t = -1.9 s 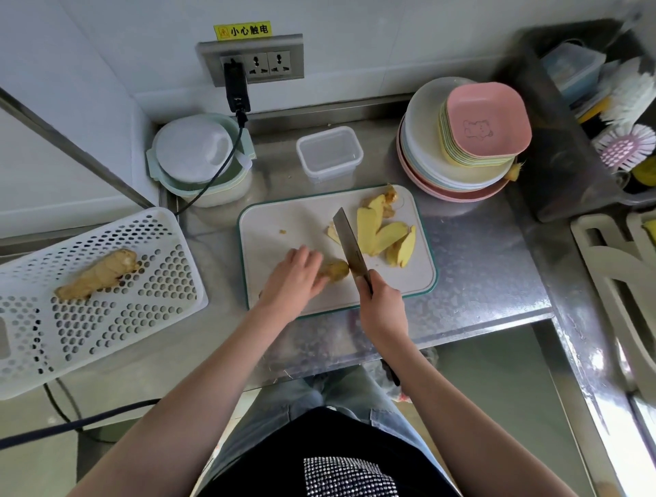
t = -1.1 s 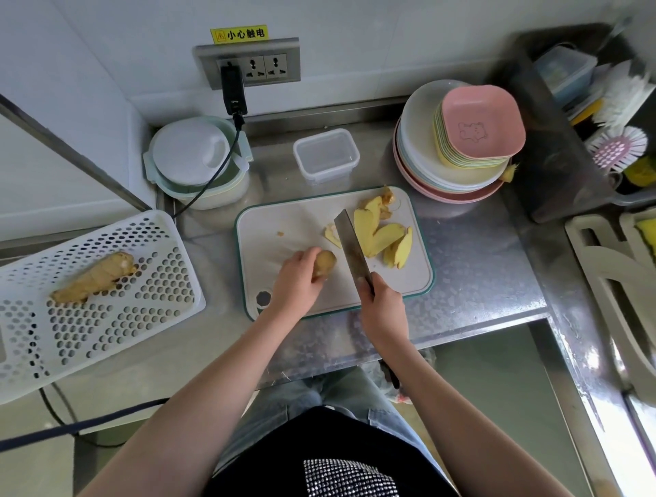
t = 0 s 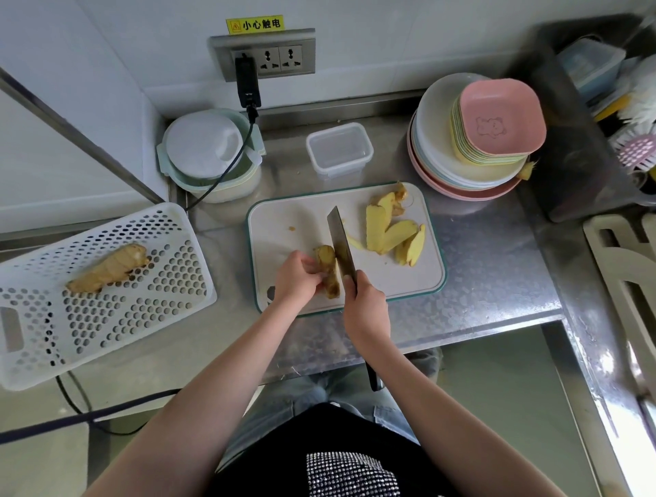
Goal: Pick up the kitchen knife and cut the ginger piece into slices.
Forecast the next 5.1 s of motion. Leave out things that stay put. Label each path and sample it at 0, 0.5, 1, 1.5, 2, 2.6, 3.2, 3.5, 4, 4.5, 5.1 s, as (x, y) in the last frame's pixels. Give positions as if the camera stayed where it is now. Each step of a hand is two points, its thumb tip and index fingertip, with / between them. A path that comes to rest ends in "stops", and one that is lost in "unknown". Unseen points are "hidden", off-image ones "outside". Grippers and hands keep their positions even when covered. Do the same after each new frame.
kitchen knife with black handle: (343, 252) (369, 251) (343, 258) (332, 256) (327, 256) (319, 228) (354, 246) (355, 240) (382, 244) (373, 245) (364, 250)
ginger piece: (327, 271) (330, 253) (323, 275) (323, 276) (321, 275) (334, 270) (347, 264) (343, 262) (344, 258) (342, 259) (331, 268)
long ginger slice: hidden hidden hidden hidden hidden hidden hidden hidden hidden (353, 259) (342, 269)
left hand: (326, 273)/(314, 263) (322, 260)/(314, 247) (320, 267)/(312, 274) (320, 271)/(325, 274) (317, 271)/(325, 267) (316, 253)/(321, 247) (330, 288)/(318, 252) (341, 240)/(343, 254) (348, 266)/(344, 233) (344, 269)/(342, 230) (337, 272)/(333, 245)
right hand: (350, 274)/(350, 292) (374, 273)/(372, 292) (349, 281)/(350, 299) (338, 281)/(341, 297) (339, 291)/(336, 296) (338, 291)/(331, 290) (364, 268)/(367, 283) (360, 261)/(360, 274) (373, 260)/(377, 267) (365, 268)/(372, 269) (348, 277)/(356, 280)

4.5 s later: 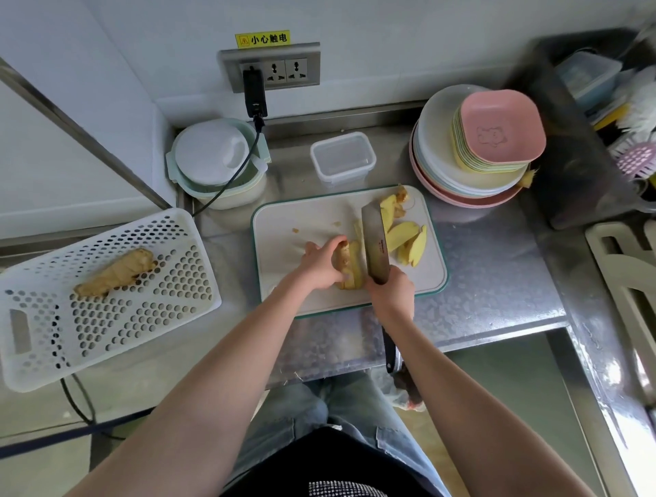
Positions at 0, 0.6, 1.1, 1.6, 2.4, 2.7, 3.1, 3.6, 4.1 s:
kitchen knife with black handle: (376, 251) (367, 256) (366, 255) (384, 233) (349, 254) (339, 254) (337, 252) (343, 270) (337, 252)
ginger piece: (345, 264) (334, 274) (327, 269) (334, 272) (334, 270) (334, 273) (334, 272) (337, 284) (335, 276)
long ginger slice: (356, 264) (345, 275) (340, 269) (355, 240) (368, 252) stops
left hand: (347, 275)/(345, 236) (341, 278)/(336, 251) (332, 269)/(328, 244) (344, 264)/(331, 241) (317, 268)/(318, 274) (322, 283)/(325, 265) (325, 271)/(321, 263) (321, 226)/(321, 230) (322, 242)/(313, 251)
right hand: (368, 274)/(375, 275) (351, 282)/(359, 286) (339, 278)/(351, 283) (358, 260)/(367, 268) (357, 277)/(360, 287) (351, 278)/(354, 289) (350, 283)/(354, 291) (357, 293)/(350, 285) (358, 289)/(352, 285)

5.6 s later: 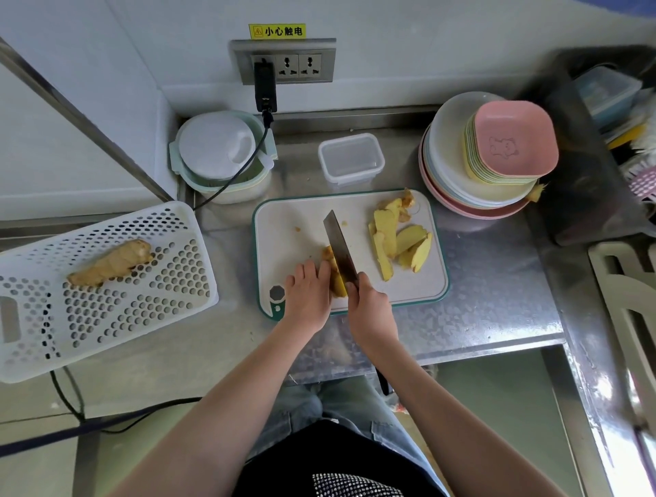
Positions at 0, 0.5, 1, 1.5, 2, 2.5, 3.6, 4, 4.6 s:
kitchen knife with black handle: (342, 255) (340, 256) (345, 276) (343, 275) (338, 274) (337, 254) (418, 246) (374, 250) (335, 252)
ginger piece: (335, 273) (335, 274) (337, 286) (337, 286) (337, 286) (330, 269) (337, 275) (337, 275) (331, 272)
left hand: (327, 282)/(322, 266) (326, 282)/(321, 265) (335, 221)/(326, 225) (323, 228)/(317, 226) (318, 231)/(309, 224) (333, 271)/(315, 265) (343, 205)/(356, 226) (305, 246)/(308, 247) (327, 272)/(324, 274)
right hand: (351, 281)/(353, 292) (349, 282)/(353, 293) (352, 291)/(350, 294) (351, 289)/(350, 291) (353, 299)/(345, 287) (353, 291)/(351, 286) (416, 253)/(414, 269) (377, 260)/(373, 267) (345, 276)/(346, 288)

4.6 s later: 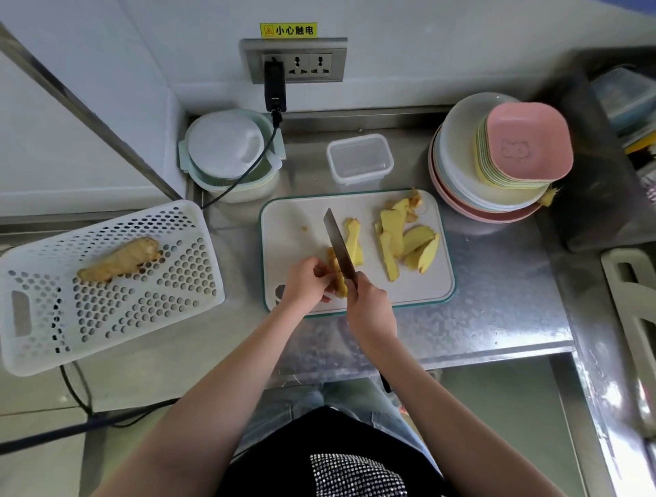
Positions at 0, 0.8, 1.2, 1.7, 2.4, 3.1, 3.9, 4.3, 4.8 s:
kitchen knife with black handle: (341, 253) (350, 259) (354, 259) (368, 258) (363, 260) (346, 266) (357, 264) (371, 263) (377, 266)
ginger piece: (337, 275) (330, 293) (330, 292) (321, 281) (320, 272) (328, 284) (334, 291) (336, 296) (336, 285)
left hand: (333, 274)/(330, 276) (319, 237)/(324, 262) (332, 289)/(332, 274) (315, 280)/(302, 273) (317, 280)/(315, 265) (325, 274)/(316, 263) (333, 292)/(323, 268) (330, 287)/(324, 284) (327, 288)/(326, 276)
right hand: (352, 279)/(352, 290) (364, 287)/(363, 296) (361, 283)/(362, 299) (371, 278)/(368, 293) (367, 281)/(364, 297) (350, 288)/(346, 301) (361, 286)/(357, 299) (371, 285)/(367, 301) (376, 287)/(370, 304)

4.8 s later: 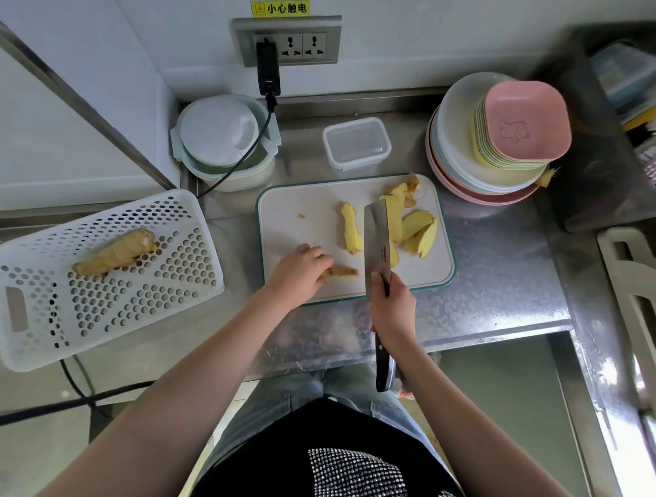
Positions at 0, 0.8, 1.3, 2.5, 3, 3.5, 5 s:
kitchen knife with black handle: (377, 251) (334, 249) (328, 246) (327, 242) (335, 239) (358, 242) (324, 229)
ginger piece: (337, 271) (323, 268) (322, 267) (328, 272) (334, 266) (338, 268) (339, 272)
left hand: (328, 275)/(326, 264) (309, 282)/(327, 276) (314, 277)/(328, 283) (316, 227)/(307, 239) (324, 272)/(315, 256) (323, 294)/(325, 258) (333, 219)/(322, 254)
right hand: (377, 272)/(372, 289) (339, 271)/(333, 279) (333, 272)/(333, 286) (341, 266)/(345, 272) (351, 267)/(354, 264) (375, 272)/(372, 268) (347, 266)/(350, 272)

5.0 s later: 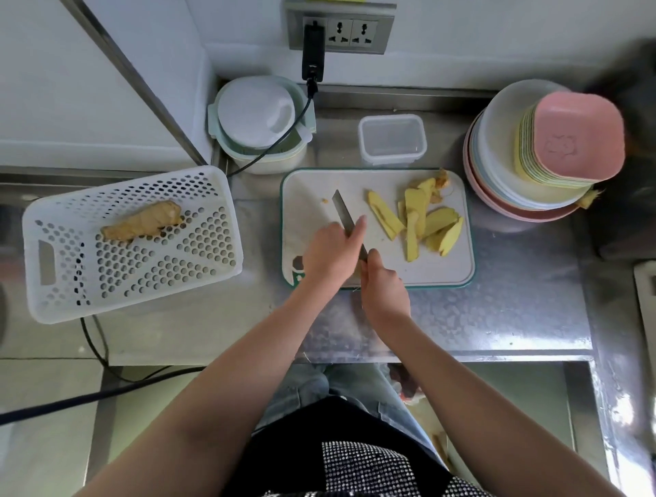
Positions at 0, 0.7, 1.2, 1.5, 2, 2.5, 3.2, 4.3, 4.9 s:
kitchen knife with black handle: (348, 223) (335, 201) (384, 237) (386, 243) (404, 231) (415, 228) (418, 237) (399, 242) (376, 236)
ginger piece: (358, 268) (358, 262) (359, 257) (380, 262) (380, 262) (380, 262) (380, 262) (360, 245) (354, 250)
long ginger slice: hidden hidden hidden hidden (363, 241) (360, 242) (348, 225) (343, 234) (343, 234)
left hand: (359, 214)/(344, 248) (331, 222)/(326, 206) (337, 243)/(338, 234) (363, 224)/(368, 231) (360, 233)/(377, 232) (367, 246)/(373, 238) (340, 228)/(333, 235) (349, 258)/(366, 265) (313, 259)/(318, 223)
right hand: (366, 264)/(369, 270) (377, 276)/(364, 251) (394, 251)/(388, 245) (398, 247)/(384, 246) (415, 232)/(401, 229) (423, 232)/(409, 228) (425, 243)/(413, 239) (406, 252)/(395, 253) (376, 258)/(373, 250)

